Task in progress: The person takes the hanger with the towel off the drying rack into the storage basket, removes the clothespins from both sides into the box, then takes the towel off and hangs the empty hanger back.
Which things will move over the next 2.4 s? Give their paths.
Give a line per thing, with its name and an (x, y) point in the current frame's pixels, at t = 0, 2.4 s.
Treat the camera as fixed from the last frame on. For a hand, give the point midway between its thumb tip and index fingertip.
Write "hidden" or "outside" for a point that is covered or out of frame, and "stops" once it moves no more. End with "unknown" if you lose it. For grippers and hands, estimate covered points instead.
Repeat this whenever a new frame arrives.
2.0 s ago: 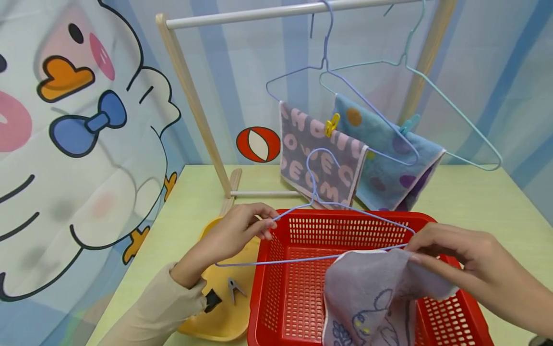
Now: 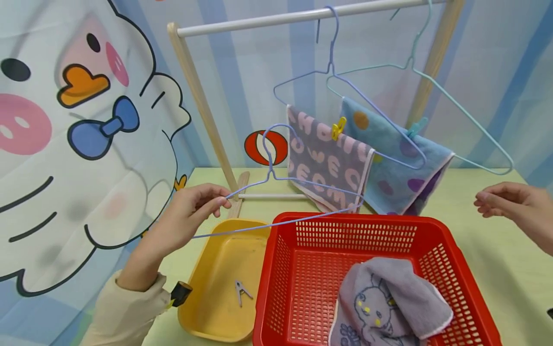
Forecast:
blue wire hanger: (271, 177) (217, 68)
left hand: (232, 199) (190, 98)

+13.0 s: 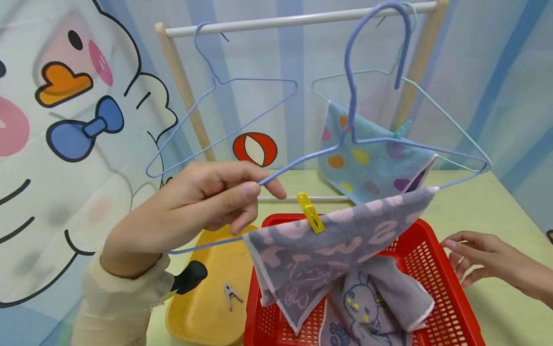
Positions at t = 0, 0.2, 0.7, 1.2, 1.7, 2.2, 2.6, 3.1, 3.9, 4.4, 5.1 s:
blue wire hanger: (348, 142) (353, 157) (357, 195) (345, 200) (338, 201) (332, 208) (331, 215) stops
purple towel with pink letters: (328, 250) (333, 253) (344, 268) (349, 271) (351, 274) stops
yellow clothespin: (310, 212) (314, 218) (325, 248) (321, 250) (325, 256) (329, 261) stops
left hand: (266, 192) (276, 201) (289, 222) (295, 224) (297, 223) (297, 225) (298, 226) (314, 227) (323, 245) (323, 250) (323, 250)
right hand: (430, 241) (431, 244) (432, 251) stops

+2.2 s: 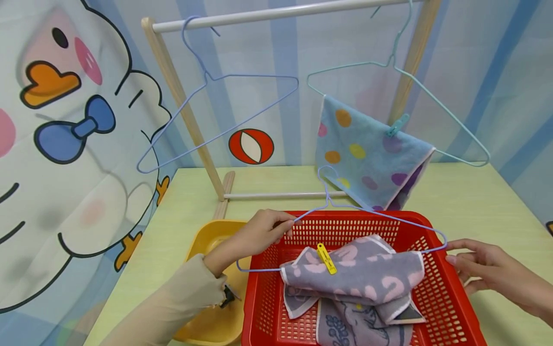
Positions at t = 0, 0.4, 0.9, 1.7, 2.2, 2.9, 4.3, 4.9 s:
yellow clothespin: (327, 259) (327, 259) (326, 259) (327, 263) (328, 264) (326, 263) (312, 250) (296, 251)
left hand: (294, 223) (295, 223) (311, 224) (320, 243) (320, 247) (320, 248) (302, 239) (289, 239)

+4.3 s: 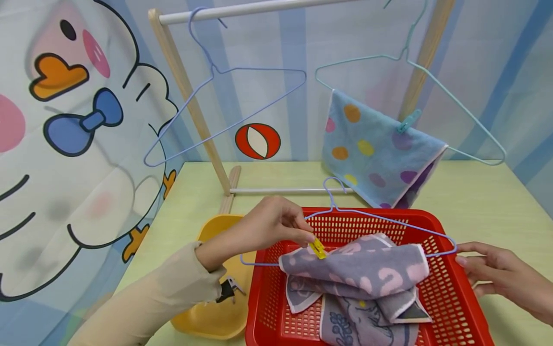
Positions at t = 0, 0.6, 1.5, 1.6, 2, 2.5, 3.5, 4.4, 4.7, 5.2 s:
yellow clothespin: (317, 248) (301, 248) (244, 221) (241, 224) (230, 240) (225, 264) (223, 283) stops
left hand: (308, 236) (294, 236) (246, 212) (242, 213) (236, 227) (233, 250) (233, 265) (237, 253) (245, 234) (275, 220)

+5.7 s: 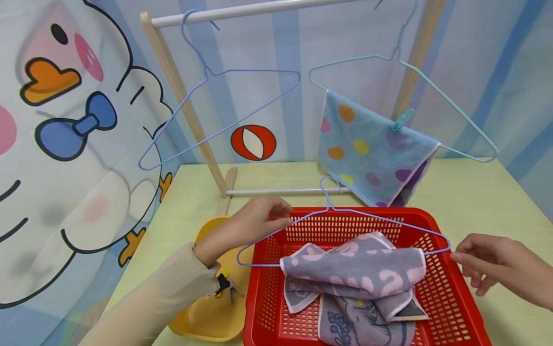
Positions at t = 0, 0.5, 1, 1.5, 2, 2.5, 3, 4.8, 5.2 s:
blue wire hanger: (330, 208) (330, 208) (330, 209) (329, 207) (332, 207) (328, 200) (328, 199) (314, 186) (302, 179)
purple towel with pink letters: (352, 270) (352, 270) (350, 270) (349, 270) (348, 265) (343, 252) (349, 247) hidden (326, 276)
left hand: (290, 215) (301, 213) (304, 216) (301, 218) (299, 219) (296, 214) (294, 213) (278, 198) (268, 195)
right hand: (435, 252) (395, 251) (366, 256) (365, 254) (367, 242) (373, 222) (381, 200) unknown

